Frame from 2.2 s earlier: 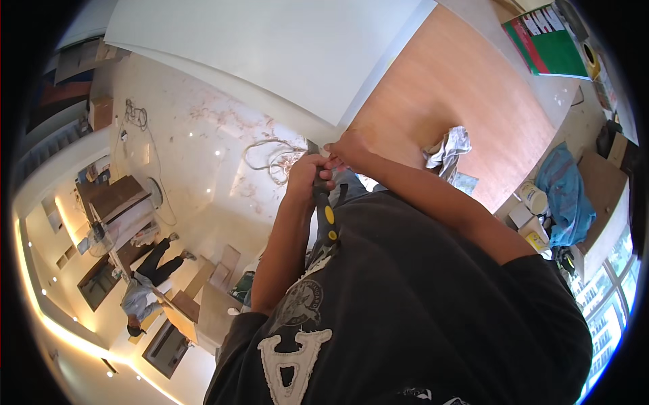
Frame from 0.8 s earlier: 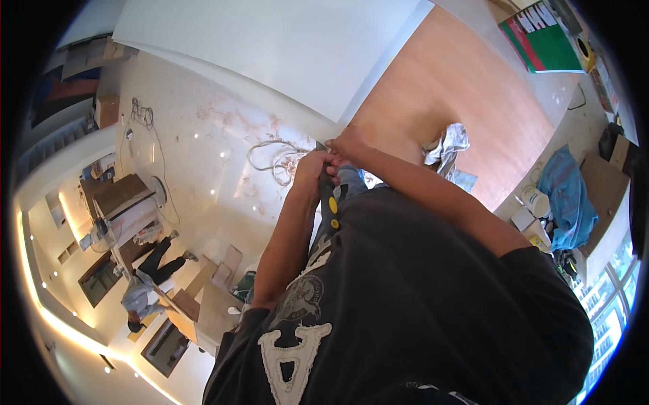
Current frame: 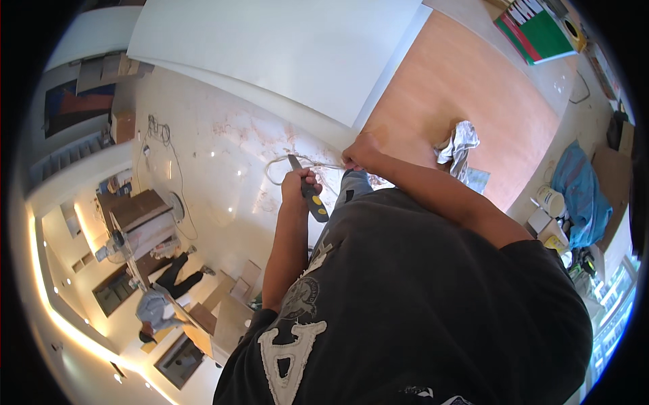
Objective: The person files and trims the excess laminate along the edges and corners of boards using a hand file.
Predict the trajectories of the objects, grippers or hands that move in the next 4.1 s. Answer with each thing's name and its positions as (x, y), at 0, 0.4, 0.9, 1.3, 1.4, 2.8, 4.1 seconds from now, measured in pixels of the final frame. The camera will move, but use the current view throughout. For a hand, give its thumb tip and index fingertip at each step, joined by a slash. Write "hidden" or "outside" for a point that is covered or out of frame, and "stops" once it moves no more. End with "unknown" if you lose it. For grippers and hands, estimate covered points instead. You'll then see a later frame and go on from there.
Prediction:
hand file with black and yellow handle: (305, 186) (290, 169) (286, 166) (286, 161) (286, 162) (298, 160) (295, 110)
left hand: (305, 169)/(306, 171) (298, 162)/(297, 164) (289, 174)/(294, 171) (291, 168)/(292, 166) (290, 168)/(291, 167) (309, 173)/(324, 168) (292, 122)/(288, 112)
right hand: (344, 159)/(347, 158) (354, 158)/(356, 155) (351, 153)/(352, 160) (357, 155)/(351, 159) (356, 155)/(350, 157) (346, 170)/(363, 158) (325, 130)/(346, 137)

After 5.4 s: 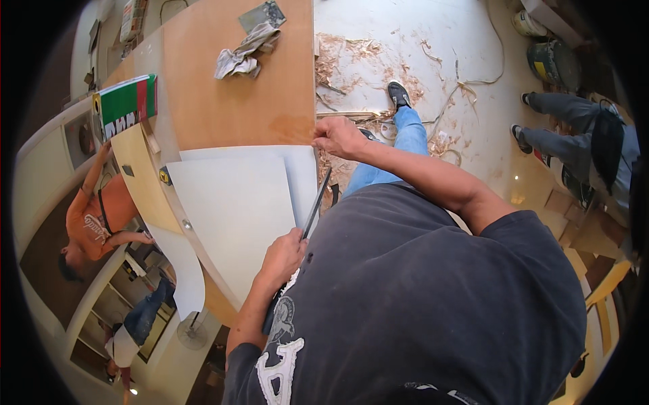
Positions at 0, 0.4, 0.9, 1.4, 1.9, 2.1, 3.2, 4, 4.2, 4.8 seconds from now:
hand file with black and yellow handle: (303, 236) (305, 238) (303, 226) (292, 202) (298, 203) (310, 191) (306, 197) (311, 233) (306, 224) (306, 214)
left hand: (306, 240)/(298, 239) (308, 240)/(302, 239) (308, 227)/(303, 226) (297, 202)/(294, 210) (301, 201)/(296, 206) (311, 189)/(305, 195) (310, 196)/(304, 202) (313, 235)/(307, 237) (308, 226)/(302, 228) (309, 212)/(303, 219)
right hand: (316, 145)/(317, 139) (318, 146)/(323, 146) (384, 128)/(385, 123) (316, 145)/(314, 133) (319, 137)/(326, 139) (325, 133)/(329, 133) (323, 132)/(326, 132) (293, 147)/(298, 139) (318, 135)/(322, 123) (316, 173)/(325, 145)

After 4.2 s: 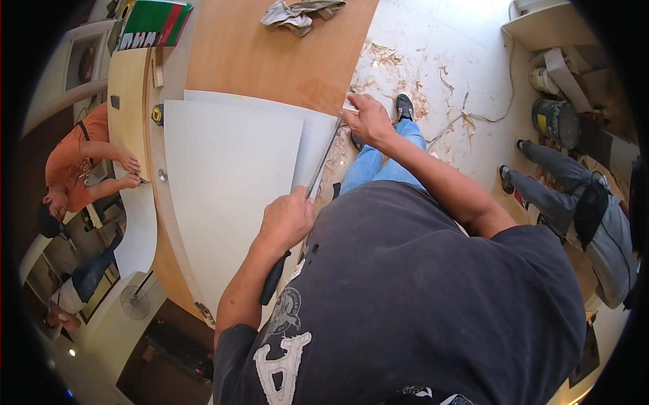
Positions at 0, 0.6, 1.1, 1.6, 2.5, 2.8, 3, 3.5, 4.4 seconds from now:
hand file with black and yellow handle: (306, 197) (303, 189) (305, 191) (312, 183) (307, 186) (300, 197) (298, 207) (292, 213) (292, 237)
left hand: (310, 199)/(301, 201) (311, 187)/(300, 193) (310, 192)/(301, 197) (317, 186)/(307, 192) (312, 188)/(302, 193) (304, 198)/(294, 203) (301, 207)/(293, 211) (298, 214)/(290, 219) (297, 240)/(288, 243)
right hand: (341, 112)/(346, 103) (325, 150)/(336, 128) (325, 157)/(339, 126) (330, 146)/(341, 118) (321, 160)/(331, 113) (321, 166)/(345, 118) (315, 177)/(338, 131) (313, 183)/(331, 145) (310, 209)/(327, 167)

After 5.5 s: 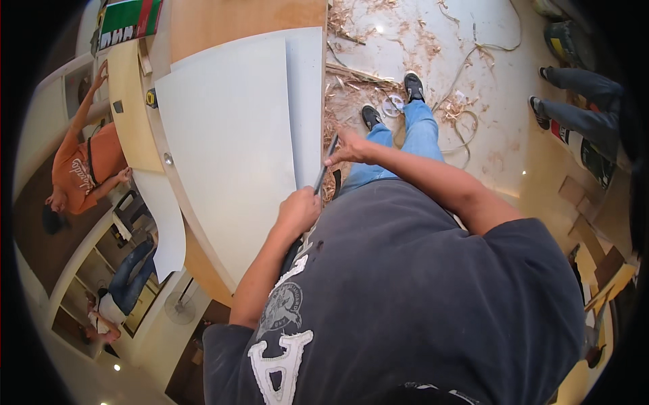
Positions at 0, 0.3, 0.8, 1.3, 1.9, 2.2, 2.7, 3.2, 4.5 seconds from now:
hand file with black and yellow handle: (313, 197) (303, 210) (305, 213) (313, 211) (319, 190) (311, 170) (275, 118) (286, 109) (306, 170)
left hand: (317, 198)/(308, 204) (309, 209)/(300, 216) (309, 214)/(301, 218) (316, 211)/(308, 217) (325, 192)/(315, 198) (315, 171)/(309, 180) (293, 107)/(289, 119) (301, 106)/(298, 117) (315, 166)/(308, 177)
right hand: (323, 165)/(333, 136) (320, 170)/(333, 134) (320, 176)/(336, 140) (327, 179)/(340, 150) (279, 120)/(319, 84) (310, 103)/(334, 67) (299, 78)/(316, 49) (308, 81)/(326, 56) (324, 138)/(332, 111)

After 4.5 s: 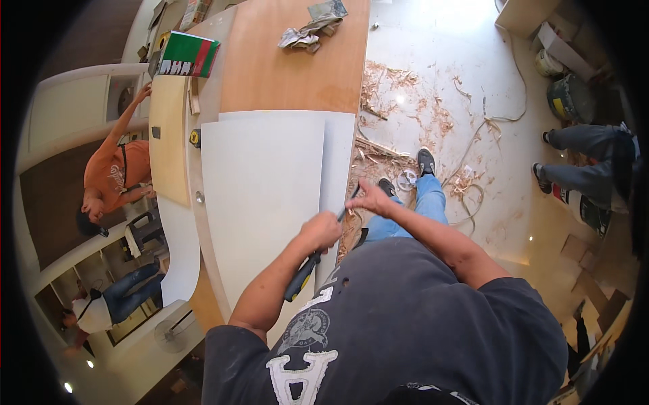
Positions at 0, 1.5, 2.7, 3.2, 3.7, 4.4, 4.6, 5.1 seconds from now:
hand file with black and yellow handle: (331, 228) (318, 213) (320, 275) (322, 293) (323, 301) (315, 309) (315, 310) (316, 325)
left hand: (340, 226)/(332, 235) (329, 212)/(325, 211) (322, 276)/(319, 277) (322, 297)/(319, 296) (321, 305)/(319, 305) (316, 310)/(313, 309) (317, 312)/(313, 311) (315, 327)/(313, 326)
right hand: (351, 203)/(360, 179) (338, 183)/(350, 149) (334, 253)/(347, 227) (335, 273)/(343, 243) (334, 286)/(343, 254) (322, 288)/(335, 253) (325, 290)/(341, 251) (323, 311)/(338, 278)

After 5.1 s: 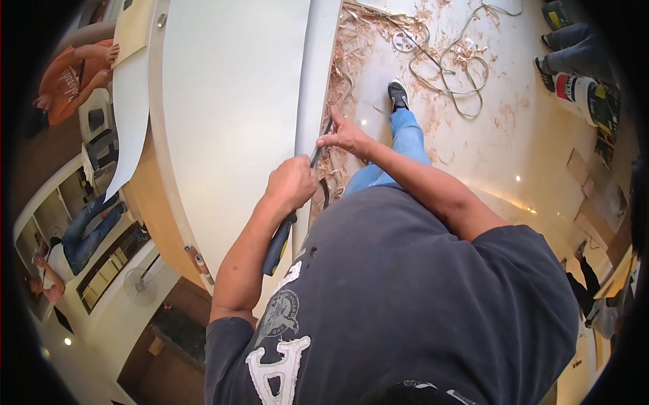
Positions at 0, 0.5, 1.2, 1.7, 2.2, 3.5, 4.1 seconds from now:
hand file with black and yellow handle: (306, 174) (308, 163) (300, 189) (310, 235) (365, 276) (277, 330) (262, 329)
white laminated board: (231, 91) (231, 91) (231, 91) (231, 91) (231, 91) (231, 91) (249, 274)
left hand: (306, 166)/(302, 170) (309, 154)/(306, 161) (304, 178)/(299, 184) (329, 219)/(325, 220) (382, 255)/(385, 257) (286, 299)/(284, 298) (265, 307)/(270, 306)
right hand: (318, 141)/(333, 107) (325, 130)/(337, 101) (321, 152)/(326, 127) (342, 163)/(342, 144) (332, 94)/(327, 121) (298, 199)/(300, 195) (337, 237)/(346, 228)

